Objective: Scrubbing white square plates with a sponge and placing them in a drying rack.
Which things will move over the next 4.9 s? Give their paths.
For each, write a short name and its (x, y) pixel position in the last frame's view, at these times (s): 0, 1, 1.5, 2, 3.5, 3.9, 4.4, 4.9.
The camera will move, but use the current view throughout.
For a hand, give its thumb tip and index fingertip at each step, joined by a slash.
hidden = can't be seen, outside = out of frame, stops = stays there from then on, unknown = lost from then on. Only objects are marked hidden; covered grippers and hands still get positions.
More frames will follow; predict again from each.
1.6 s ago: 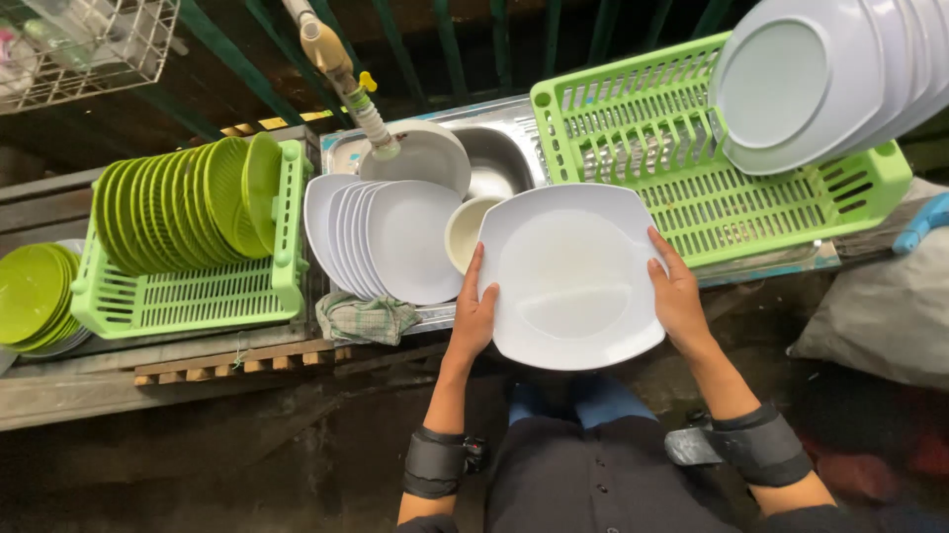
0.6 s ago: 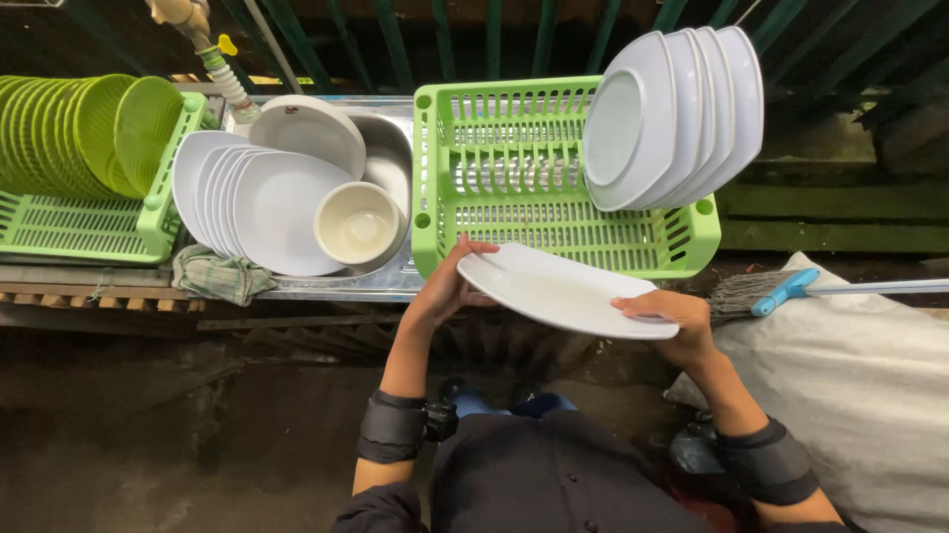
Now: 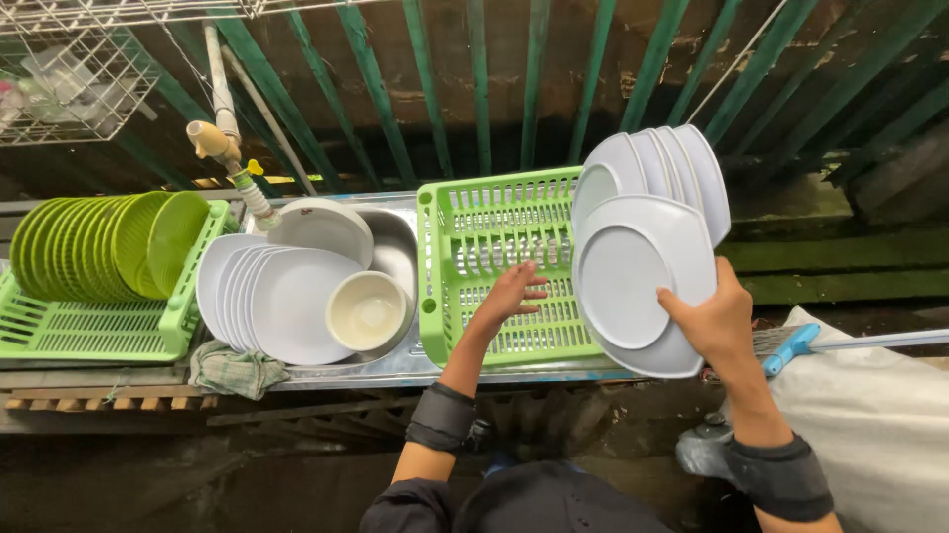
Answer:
white square plate: (644, 284) (593, 205) stops
left hand: (533, 266)/(530, 262) (535, 238)/(539, 241) (492, 285)/(507, 278) (480, 340)/(486, 329) (237, 361)/(269, 341) (244, 359)/(271, 338) (207, 381)/(227, 359) (179, 357)/(205, 342)
right hand: (661, 290)/(692, 260) (587, 191)/(623, 141) (599, 264)/(639, 230) (638, 335)/(630, 317) (472, 361)/(476, 338) (484, 346)/(480, 322) (428, 343)/(427, 323) (294, 346)/(301, 332)

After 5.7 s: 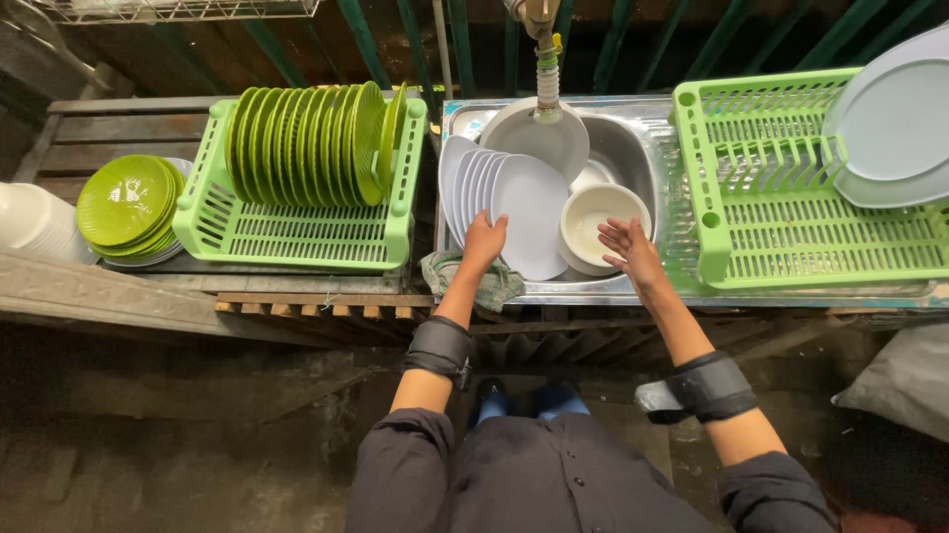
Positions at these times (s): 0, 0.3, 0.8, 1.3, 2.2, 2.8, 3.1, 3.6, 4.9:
white square plate: (531, 216) (537, 210) (550, 201) (497, 207) (350, 368) (397, 328) (452, 294) (537, 254) (541, 275)
green checked cloth: (469, 277) (469, 277) (469, 277) (469, 277) (498, 269) (548, 244) (577, 230) (549, 285) (521, 302)
left hand: (504, 215)/(486, 210) (524, 221)/(503, 209) (532, 216)/(515, 201) (460, 216)/(458, 210) (265, 431)/(299, 392) (317, 375)/(347, 347) (374, 321)/(405, 300) (458, 260)/(491, 251) (461, 273)/(497, 269)
right hand: (638, 215)/(609, 217) (597, 210)/(579, 215) (599, 218)/(578, 222) (599, 231)/(578, 233) (449, 284)/(436, 263) (487, 278)/(484, 255) (582, 218)/(572, 209) (549, 319)/(528, 284) (489, 335)/(475, 298)

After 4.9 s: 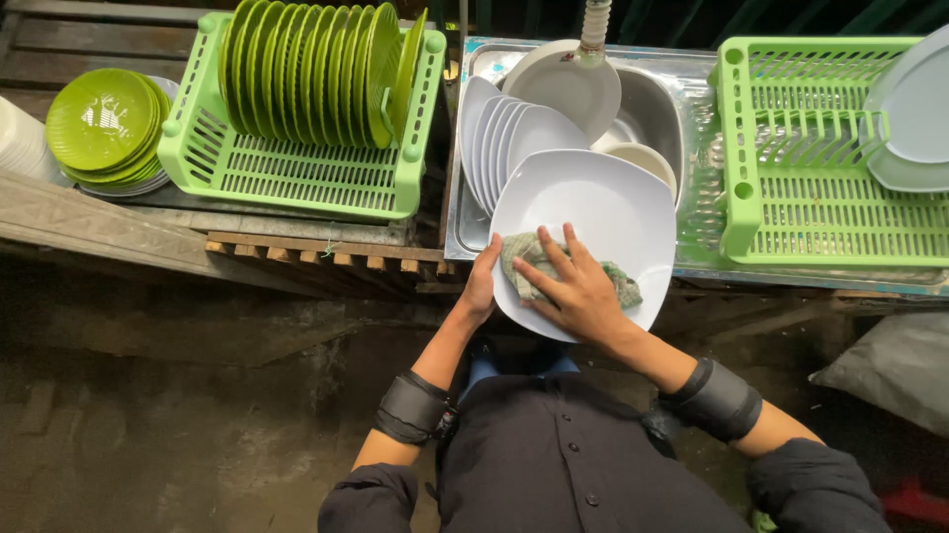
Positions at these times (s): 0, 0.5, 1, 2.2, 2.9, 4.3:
white square plate: (583, 243) (590, 259) (598, 255) (585, 230) (585, 230) (608, 220)
green checked cloth: (560, 269) (581, 241) (598, 195) (630, 219) (647, 182) (599, 286)
left hand: (495, 234)/(532, 233) (502, 239)/(535, 234) (514, 238)/(541, 238) (503, 226)/(532, 223) (514, 230)/(532, 226) (555, 216)/(566, 203)
right hand: (524, 301)/(515, 262) (541, 257)/(531, 219) (566, 213)/(559, 172) (594, 229)/(591, 194) (619, 206)/(626, 169) (583, 309)/(578, 273)

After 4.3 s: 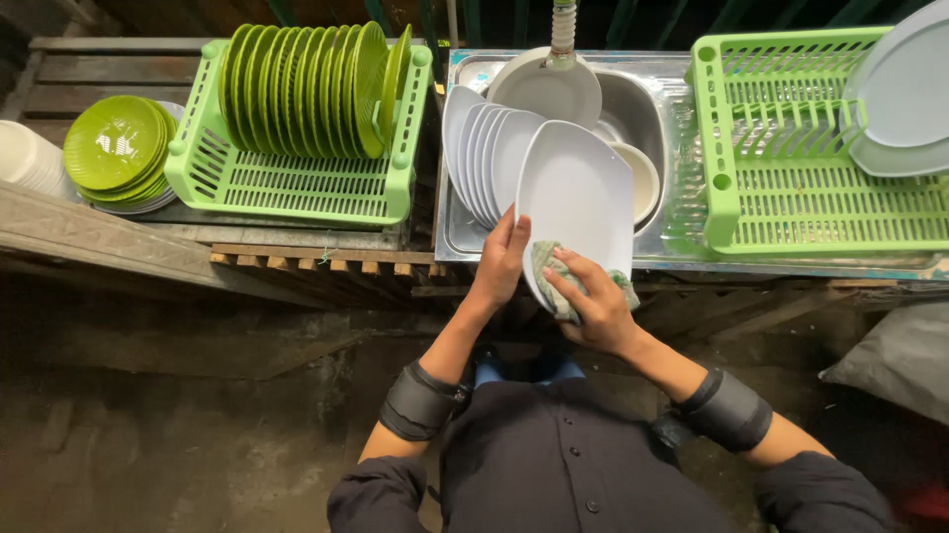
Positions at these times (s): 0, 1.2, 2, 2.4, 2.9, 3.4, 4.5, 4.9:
white square plate: (575, 216) (580, 260) (553, 264) (558, 252) (566, 241) (561, 218) (529, 166) (556, 217)
green checked cloth: (572, 281) (687, 203) (589, 191) (565, 215) (555, 220) (544, 248) (604, 236) (644, 176)
left hand: (522, 215)/(535, 203) (494, 215)/(540, 211) (534, 236)/(553, 223) (527, 230)/(550, 222) (500, 214)/(543, 204) (476, 197)/(522, 204) (436, 181)/(473, 154) (483, 206)/(518, 195)
right hand: (557, 305)/(546, 269) (671, 222)/(668, 203) (576, 208)/(575, 190) (547, 229)/(549, 209) (533, 235)/(522, 211) (519, 265)/(499, 246) (586, 251)/(594, 231) (636, 183)/(642, 167)

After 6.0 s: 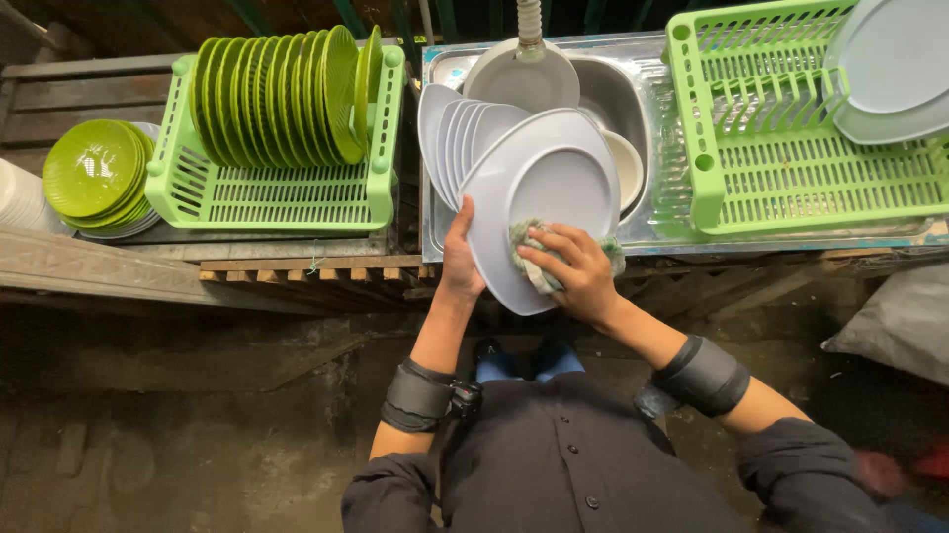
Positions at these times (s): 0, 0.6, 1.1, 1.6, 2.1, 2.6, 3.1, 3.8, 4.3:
white square plate: (540, 209) (552, 220) (545, 213) (566, 230) (565, 229) (583, 218) (582, 224) (565, 234) (561, 225)
green checked cloth: (552, 252) (568, 217) (616, 193) (569, 214) (577, 218) (641, 277) (662, 285) (670, 218) (602, 211)
left hand: (467, 199)/(508, 187) (493, 209)/(526, 201) (474, 212)/(507, 196) (531, 210)/(557, 208) (538, 216)/(561, 212) (615, 294)/(639, 255) (565, 287)/(569, 219) (476, 214)/(511, 209) (473, 216)/(510, 206)
right hand: (535, 271)/(522, 249) (551, 231)/(553, 206) (601, 207)/(611, 184) (549, 230)/(546, 211) (554, 229)/(555, 208) (686, 157)/(630, 162) (671, 204)/(646, 196) (654, 164)/(641, 168) (580, 198)/(618, 135)

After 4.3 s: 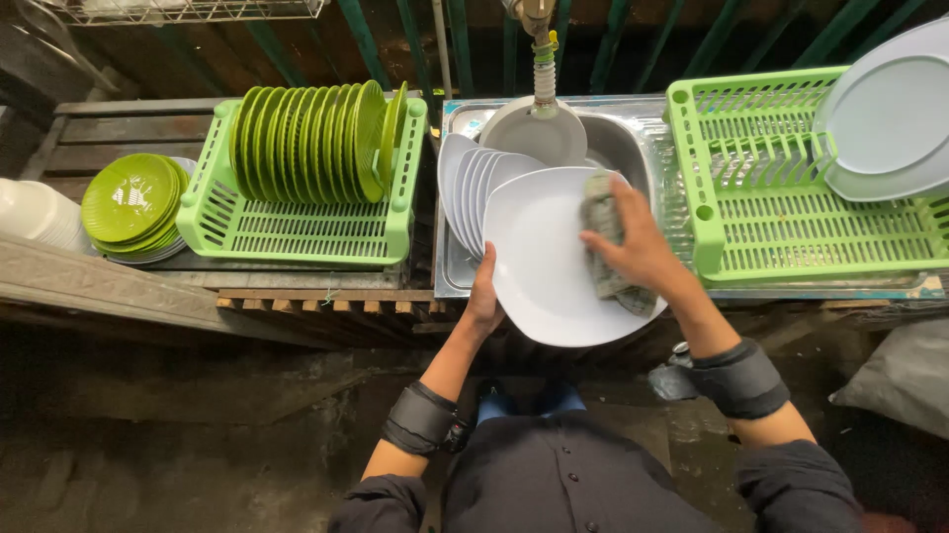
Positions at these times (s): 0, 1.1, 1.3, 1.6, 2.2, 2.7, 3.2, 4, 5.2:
white square plate: (571, 256) (559, 264) (552, 263) (567, 262) (557, 257) (546, 246) (549, 236) (482, 258) (340, 347)
green checked cloth: (611, 244) (519, 244) (589, 206) (524, 250) (526, 244) (597, 206) (526, 278) (575, 239) (440, 248)
left hand: (488, 243)/(522, 236) (483, 255)/(511, 246) (478, 255)/(511, 249) (487, 253)/(515, 242) (477, 252)/(511, 243) (472, 250)/(504, 238) (466, 243)/(512, 237) (405, 279)/(430, 256) (255, 423)/(282, 378)
right hand: (590, 231)/(627, 175) (508, 259)/(502, 231) (567, 223)/(568, 198) (509, 268)/(504, 241) (514, 260)/(508, 234) (581, 223)/(579, 198) (512, 302)/(501, 276) (568, 220)/(572, 202) (445, 277)/(437, 256)

